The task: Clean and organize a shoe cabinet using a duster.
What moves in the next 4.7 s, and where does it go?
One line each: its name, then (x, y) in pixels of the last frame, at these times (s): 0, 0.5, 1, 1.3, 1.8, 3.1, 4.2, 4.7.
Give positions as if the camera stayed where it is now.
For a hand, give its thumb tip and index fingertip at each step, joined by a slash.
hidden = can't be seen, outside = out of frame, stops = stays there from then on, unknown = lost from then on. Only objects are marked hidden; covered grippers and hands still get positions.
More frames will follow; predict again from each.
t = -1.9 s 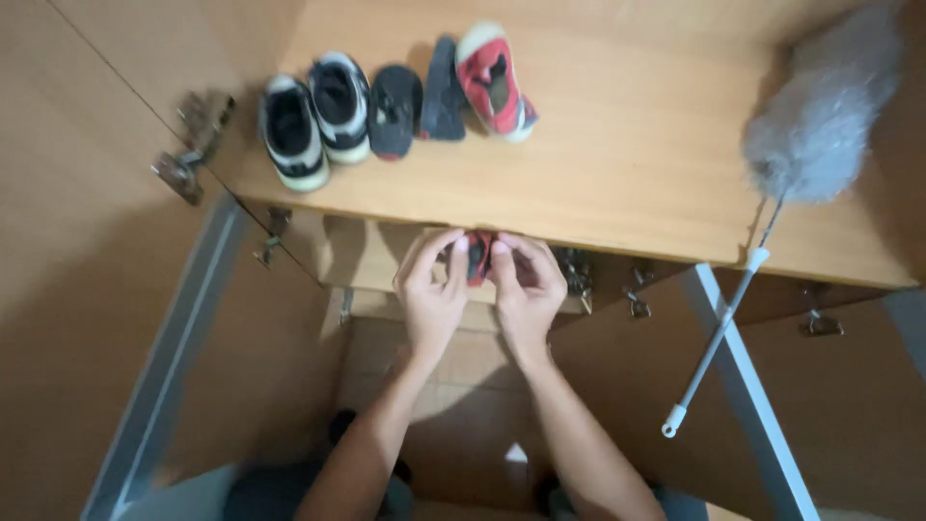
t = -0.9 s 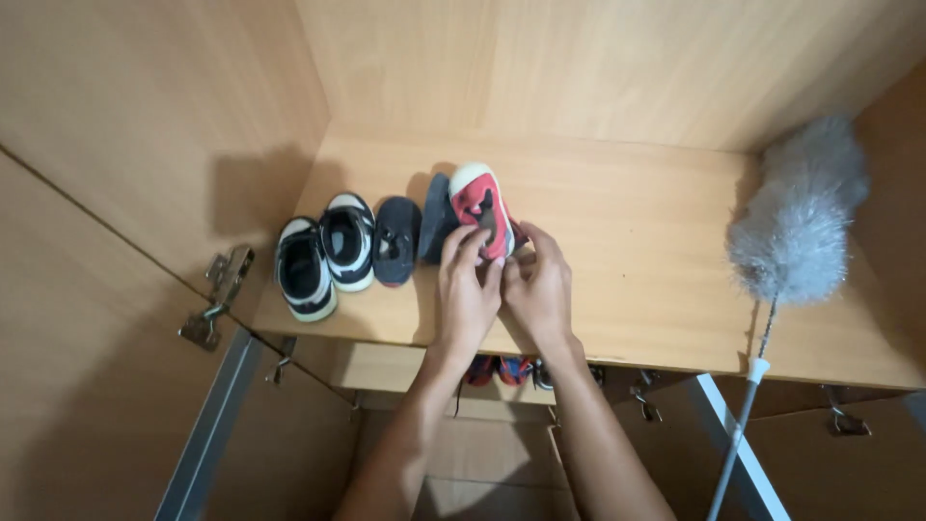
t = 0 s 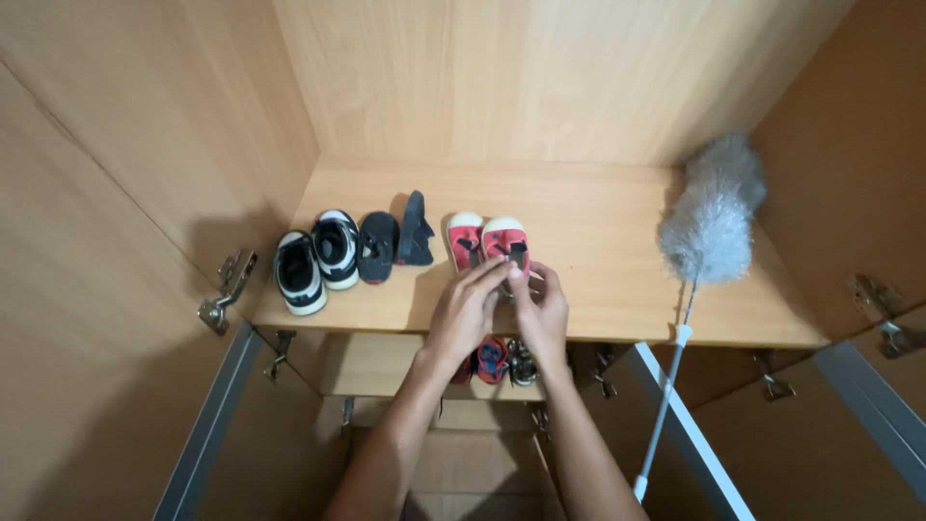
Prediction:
red canvas shoe with white toe: (505, 246) (502, 256) (441, 264) (448, 280) (458, 395) (462, 386) (462, 360) (462, 360)
red canvas shoe with white toe: (464, 240) (458, 243) (478, 253) (491, 279) (509, 393) (489, 381) (486, 359) (486, 359)
left hand: (492, 292)/(506, 264) (492, 302)/(484, 246) (453, 312)/(456, 270) (467, 323)/(466, 299) (482, 449)/(469, 437) (466, 403)/(469, 388) (425, 358)/(424, 351) (382, 288)/(376, 261)
right hand: (518, 278)/(526, 263) (520, 279)/(526, 274) (471, 302)/(470, 259) (483, 332)/(487, 297) (493, 456)/(506, 419) (488, 401)/(485, 384) (448, 364)/(443, 354) (397, 273)/(420, 266)

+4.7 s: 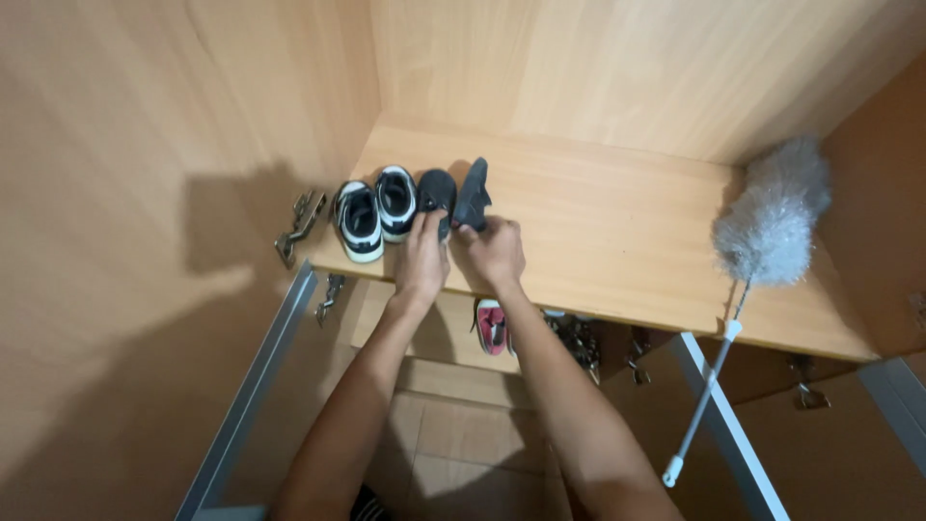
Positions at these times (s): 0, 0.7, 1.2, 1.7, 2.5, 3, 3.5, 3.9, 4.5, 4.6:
dark gray small shoe: (435, 197) (480, 259) (522, 266) (528, 269) (456, 337) (434, 329) (429, 327) (430, 319) stops
dark gray small shoe: (472, 198) (525, 256) (548, 245) (559, 274) (495, 342) (461, 331) stops
left hand: (443, 246)/(441, 218) (491, 329)/(515, 303) (543, 307)/(561, 271) (526, 309)/(529, 276) (453, 394)/(451, 382) (423, 354)/(427, 348) (430, 345)/(432, 333) (423, 346)/(427, 320) (374, 251)/(362, 213) (374, 255)/(366, 217)
right hand: (460, 233)/(481, 230) (519, 324)/(519, 302) (542, 310)/(579, 268) (544, 313)/(564, 289) (492, 400)/(494, 386) (455, 358)/(455, 351) (458, 347)/(454, 336) (458, 334)/(452, 321) (384, 247)/(386, 206) (386, 249)/(389, 215)

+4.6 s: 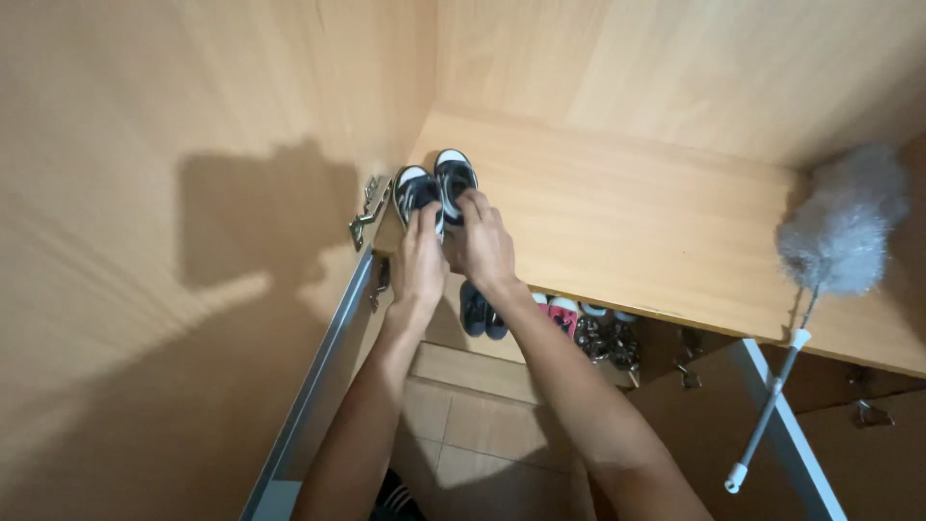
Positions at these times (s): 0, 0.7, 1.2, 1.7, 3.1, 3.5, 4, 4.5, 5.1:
gray fluffy duster: (817, 287) (817, 287) (817, 287) (817, 287) (817, 287) (817, 287) (817, 287) (817, 287) (787, 273)
black and white sneaker: (415, 195) (498, 374) (482, 360) (473, 323) (474, 302) stops
black and white sneaker: (454, 182) (534, 349) (513, 361) (499, 333) (501, 308) stops
wooden cabinet door with silver edge: (702, 441) (702, 441) (702, 441) (702, 441) (702, 441) (702, 441) (702, 441) (680, 456) (661, 395)
left hand: (439, 240)/(435, 202) (529, 420)/(536, 394) (487, 392)/(499, 378) (470, 347)/(484, 337) (518, 341)/(528, 329) (589, 380)/(600, 368) (627, 403)/(632, 391) outside/(709, 471) (627, 447)/(648, 401)
right hand: (452, 235)/(458, 200) (551, 412)/(552, 394) (511, 393)/(514, 381) (499, 354)/(498, 345) (535, 341)/(535, 317) (627, 382)/(627, 370) (686, 417)/(688, 402) (705, 411)/(720, 382) (687, 393)/(708, 358)

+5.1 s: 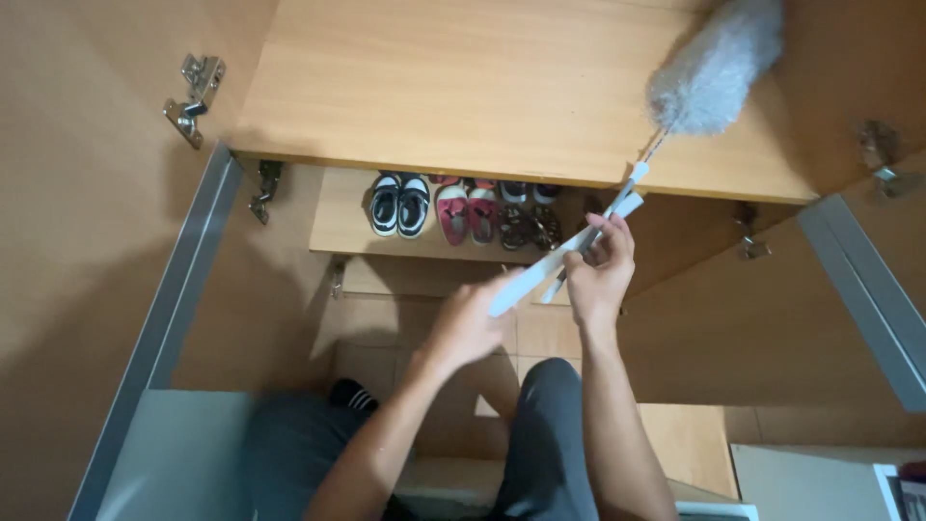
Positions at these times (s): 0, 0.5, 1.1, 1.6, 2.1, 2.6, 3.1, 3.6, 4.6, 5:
gray fluffy duster: (670, 127) (643, 107) (629, 102) (624, 106) (613, 92) (600, 77) (582, 92) stops
wooden cabinet door with silver edge: (557, 268) (536, 236) (541, 213) (540, 203) stops
wooden cabinet door with silver edge: (249, 282) (249, 282) (249, 282) (249, 282) (249, 282) (249, 282) (215, 293) (223, 288) (279, 239) (308, 233)
left hand: (507, 314)/(524, 268) (459, 229)/(470, 194) (447, 183)/(467, 140) (459, 196)/(483, 152) (442, 171)/(442, 158) (332, 215)/(319, 208) (193, 378)/(143, 405) (194, 394)/(136, 395) (385, 308)/(374, 309) (399, 258)/(364, 260)
right hand: (569, 257)/(584, 220) (506, 222)/(503, 205) (480, 204)/(481, 186) (464, 198)/(467, 177) (448, 167)/(447, 159) (372, 158)/(363, 148) (250, 279)/(234, 270) (259, 319)/(230, 315) (319, 284)/(303, 276) (392, 218)/(389, 218)

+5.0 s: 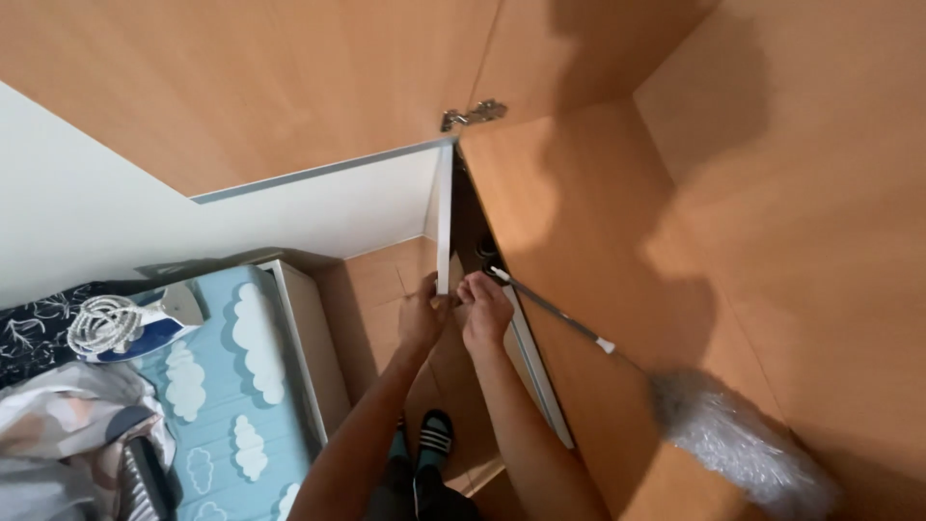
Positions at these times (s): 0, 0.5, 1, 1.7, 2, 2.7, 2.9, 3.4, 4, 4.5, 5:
gray fluffy duster: (663, 388) (677, 383) (693, 409) (645, 413) (665, 477) (606, 478) (578, 337) (513, 206) (557, 209) (573, 291) (592, 345)
wooden cabinet door with silver edge: (440, 224) (474, 219) (479, 213) (475, 222) stops
left hand: (446, 295)/(436, 272) (481, 280)/(483, 279) (500, 275)/(505, 276) (514, 335)/(510, 299) (554, 385)/(571, 366) (518, 344)/(556, 322) (522, 344)/(565, 316) (485, 235)/(521, 201) (484, 243)/(507, 218) (479, 254)/(504, 235) (494, 279)/(522, 262)
right hand: (476, 275)/(476, 272) (520, 262)/(513, 267) (544, 309)/(536, 310) (561, 428)/(568, 418) (561, 504)/(591, 508) (495, 467)/(517, 465) (487, 407)/(507, 401) (442, 312)/(459, 296) (477, 285)/(497, 275) (455, 327)/(467, 321) (455, 360)/(475, 359)

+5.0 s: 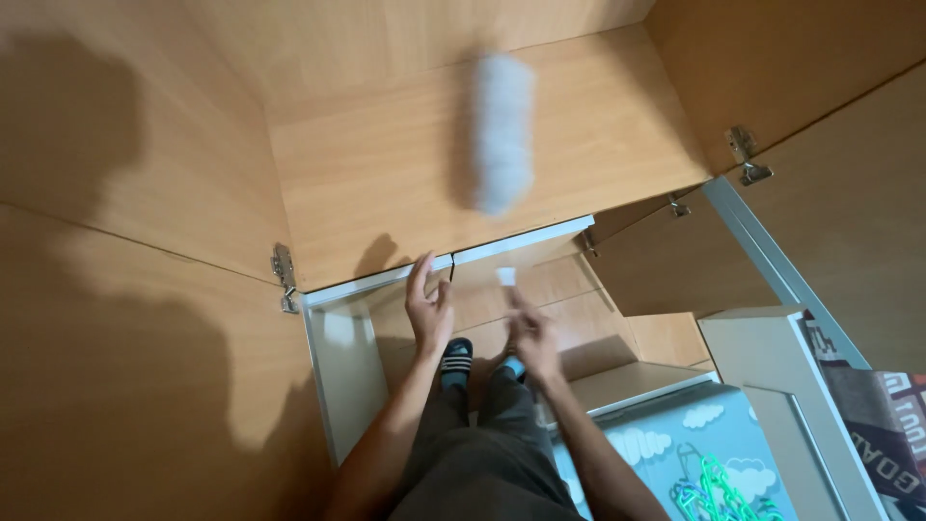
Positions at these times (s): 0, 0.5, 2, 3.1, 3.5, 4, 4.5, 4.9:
gray fluffy duster: (502, 195) (501, 193) (387, 211) (502, 209) (501, 232) (594, 160) (638, 148) (592, 152)
left hand: (443, 282)/(430, 255) (436, 294)/(425, 264) (431, 272)/(430, 269) (454, 256)/(449, 239) (495, 252)/(496, 234) (570, 229)/(566, 210) (561, 212)/(558, 193) (516, 191)/(519, 189)
right hand: (509, 319)/(508, 300) (507, 299)/(505, 280) (481, 292)/(469, 278) (546, 309)/(542, 292) (569, 332)/(565, 314) (604, 259)/(603, 245) (595, 245)/(588, 239) (524, 208)/(511, 208)

